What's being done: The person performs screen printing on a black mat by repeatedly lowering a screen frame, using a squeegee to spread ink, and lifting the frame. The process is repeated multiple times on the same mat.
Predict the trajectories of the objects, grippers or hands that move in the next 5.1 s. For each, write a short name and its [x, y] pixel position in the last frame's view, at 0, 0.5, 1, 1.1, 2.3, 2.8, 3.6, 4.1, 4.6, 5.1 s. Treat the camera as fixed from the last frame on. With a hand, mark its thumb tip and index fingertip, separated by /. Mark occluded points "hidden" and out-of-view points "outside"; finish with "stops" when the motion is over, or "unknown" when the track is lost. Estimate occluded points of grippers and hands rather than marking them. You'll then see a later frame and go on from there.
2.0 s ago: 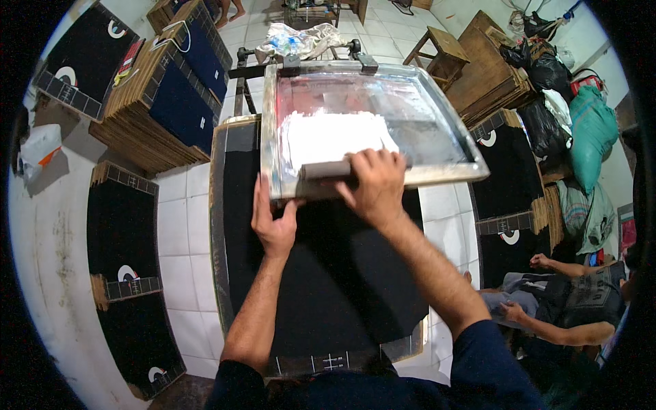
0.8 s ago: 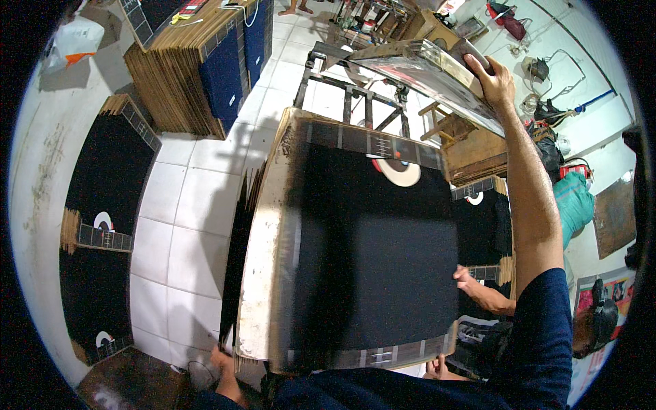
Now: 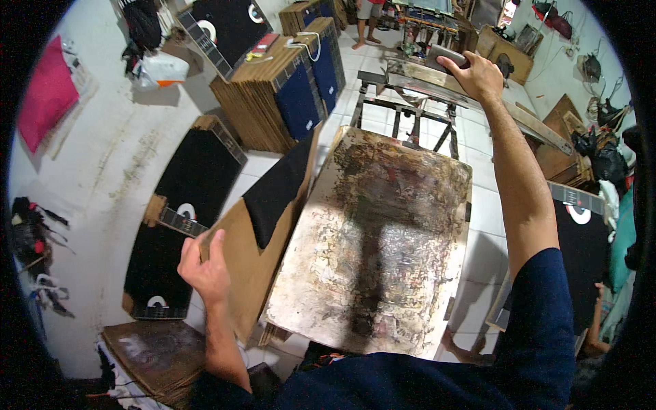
screen printing frame: [466, 102] [470, 105] [471, 105] [466, 104] [466, 100] [461, 94] [463, 129] [442, 171] [429, 160] [429, 160]
squeegee: [453, 58] [455, 67] [458, 69] [458, 69] hidden hidden [449, 99] [413, 200] [419, 186] [416, 187]
board with black printed fabric: [261, 236] [347, 227] [355, 229] [354, 228] [374, 261] [373, 256] [376, 250] stops
left hand: [218, 231]/[212, 230] [400, 353]/[417, 339] [263, 253]/[240, 245] [249, 251]/[235, 250] [276, 310]/[263, 302] [276, 305]/[259, 295] [348, 210]/[334, 186] [360, 202]/[344, 201] [380, 227]/[359, 195] [381, 228]/[360, 196]
right hand: [439, 61]/[465, 60] [431, 63]/[456, 60] [436, 69]/[463, 70] [437, 69]/[464, 70] [443, 58]/[472, 63] [443, 50]/[470, 54] [430, 96]/[458, 96] [402, 204]/[412, 198] [417, 189]/[418, 182] [418, 189]/[418, 184]

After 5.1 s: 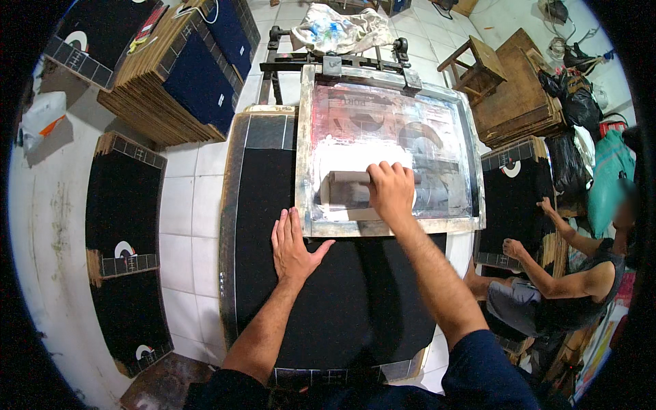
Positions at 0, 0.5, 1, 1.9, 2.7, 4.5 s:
screen printing frame: [387, 149] [387, 149] [387, 149] [400, 166] [393, 157] [406, 29]
squeegee: [369, 179] [372, 196] [373, 151] [372, 209] [368, 133] outside
left hand: [331, 242]/[293, 209] [329, 241]/[293, 208] [326, 242]/[291, 209] [325, 235]/[298, 206] [326, 237]/[298, 207] [248, 352]/[248, 344]
right hand: [372, 182]/[372, 175] [372, 200]/[375, 189] [367, 156]/[374, 147] [378, 214]/[376, 202] [367, 143]/[369, 126] outside

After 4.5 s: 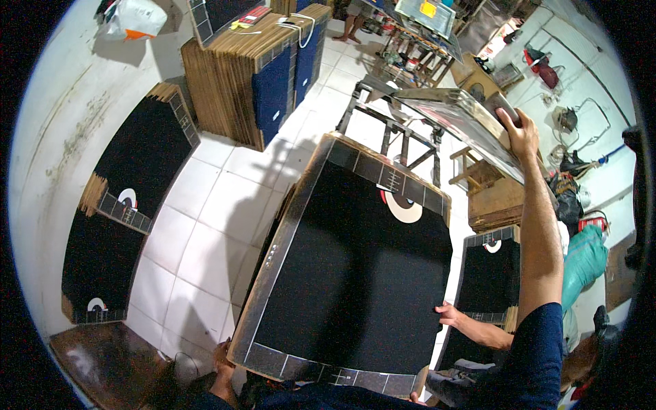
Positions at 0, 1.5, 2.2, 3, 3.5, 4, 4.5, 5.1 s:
screen printing frame: [461, 123] [482, 160] [489, 160] [495, 156] [492, 138] [478, 129] [483, 166] [437, 201]
squeegee: [505, 111] [486, 125] [494, 129] [495, 119] [491, 125] [487, 130] [483, 135] [403, 220]
board with black printed fabric: hidden [323, 252] [344, 250] [347, 280] [345, 277] [345, 276] [356, 267] [356, 267]
left hand: [228, 345]/[228, 338] [398, 376]/[404, 355] [209, 312]/[215, 323] [245, 353]/[220, 338] [242, 347]/[223, 337] [242, 341]/[219, 327] [344, 257]/[324, 223] [360, 239]/[341, 213]
right hand: [497, 112]/[508, 114] [473, 125]/[487, 123] [480, 125]/[493, 125] [482, 116]/[497, 114] [498, 97]/[508, 104] [500, 87]/[511, 94] [472, 135]/[488, 134] [395, 225]/[403, 216]

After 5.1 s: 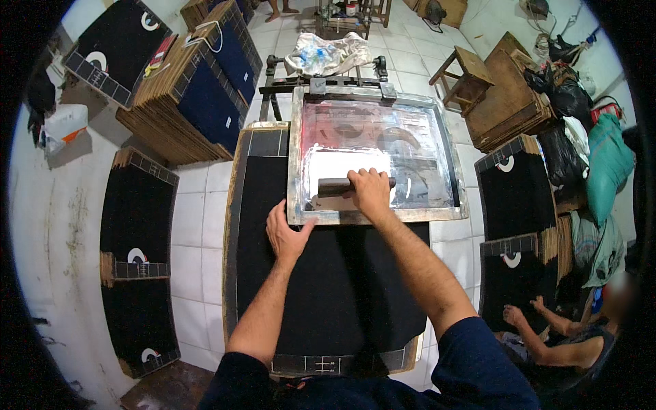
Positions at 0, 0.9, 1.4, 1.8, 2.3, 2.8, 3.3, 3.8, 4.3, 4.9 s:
screen printing frame: [373, 154] [361, 151] [361, 151] [361, 151] [367, 157] [365, 156] [361, 154] [358, 151] [363, 152] [382, 115]
squeegee: [356, 186] [355, 173] [356, 194] [352, 144] [355, 202] [353, 199] [359, 186] [355, 178] [351, 202] [369, 81]
left hand: [312, 223]/[281, 204] [320, 232]/[287, 203] [321, 233]/[288, 202] unknown
right hand: [348, 194]/[353, 181] [358, 175]/[354, 169] [359, 191]/[358, 182] [348, 150]/[352, 141] [362, 203]/[356, 195] [361, 198]/[358, 188] [358, 191]/[359, 178] [355, 185]/[356, 169] [359, 206]/[357, 195] [347, 94]/[387, 75]

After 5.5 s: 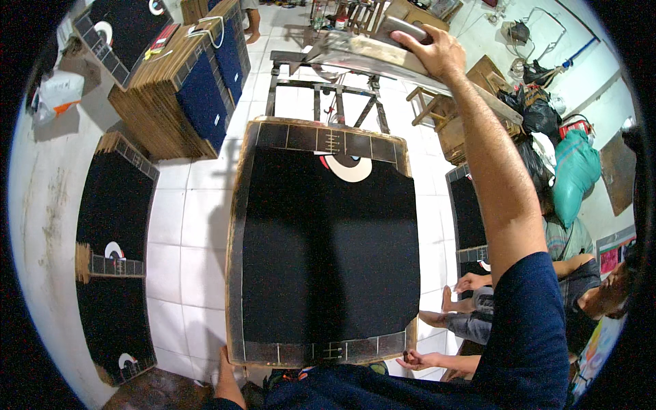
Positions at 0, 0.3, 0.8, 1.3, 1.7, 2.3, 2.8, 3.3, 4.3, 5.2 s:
screen printing frame: [410, 70] [386, 56] [384, 61] [404, 70] [406, 80] [409, 76] [419, 79] [412, 73] [412, 66] [366, 157]
squeegee: [412, 33] [416, 22] [415, 25] [402, 29] [396, 39] [397, 40] [405, 38] [407, 38] hidden [355, 178]
board with black printed fabric: hidden hidden [238, 260] [204, 275] [317, 279] [299, 240] [308, 238] [320, 253] [324, 248] [327, 239]
left hand: [230, 336]/[233, 342] [233, 352]/[238, 346] [230, 352]/[227, 350] [162, 277]/[153, 277] [390, 359]/[398, 346] [265, 315]/[241, 308] [206, 331]/[216, 344] [235, 332]/[225, 330] [243, 313]/[214, 310] [318, 222]/[287, 194]
right hand: [393, 40]/[419, 33] [402, 29]/[422, 29] [405, 28]/[426, 23] [388, 33]/[410, 32] [378, 37]/[401, 36] [381, 42]/[405, 42] [388, 44]/[412, 37] [389, 43]/[414, 34] [393, 23]/[417, 26] [350, 183]/[355, 173]

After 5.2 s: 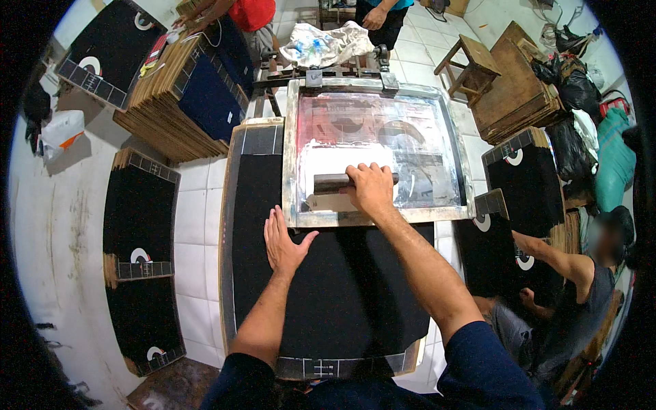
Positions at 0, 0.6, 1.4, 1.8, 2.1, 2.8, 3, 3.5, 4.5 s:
squeegee: [355, 182] [331, 145] [343, 169] [363, 155] [373, 173] [355, 192] [351, 147] [351, 159] [349, 157]
right hand: [349, 188]/[354, 176] [333, 148]/[329, 140] [340, 169]/[340, 166] [361, 156]/[362, 147] [370, 175]/[373, 165] [345, 197]/[352, 185] [347, 156]/[348, 144] [351, 166]/[350, 158] [350, 164]/[348, 153]

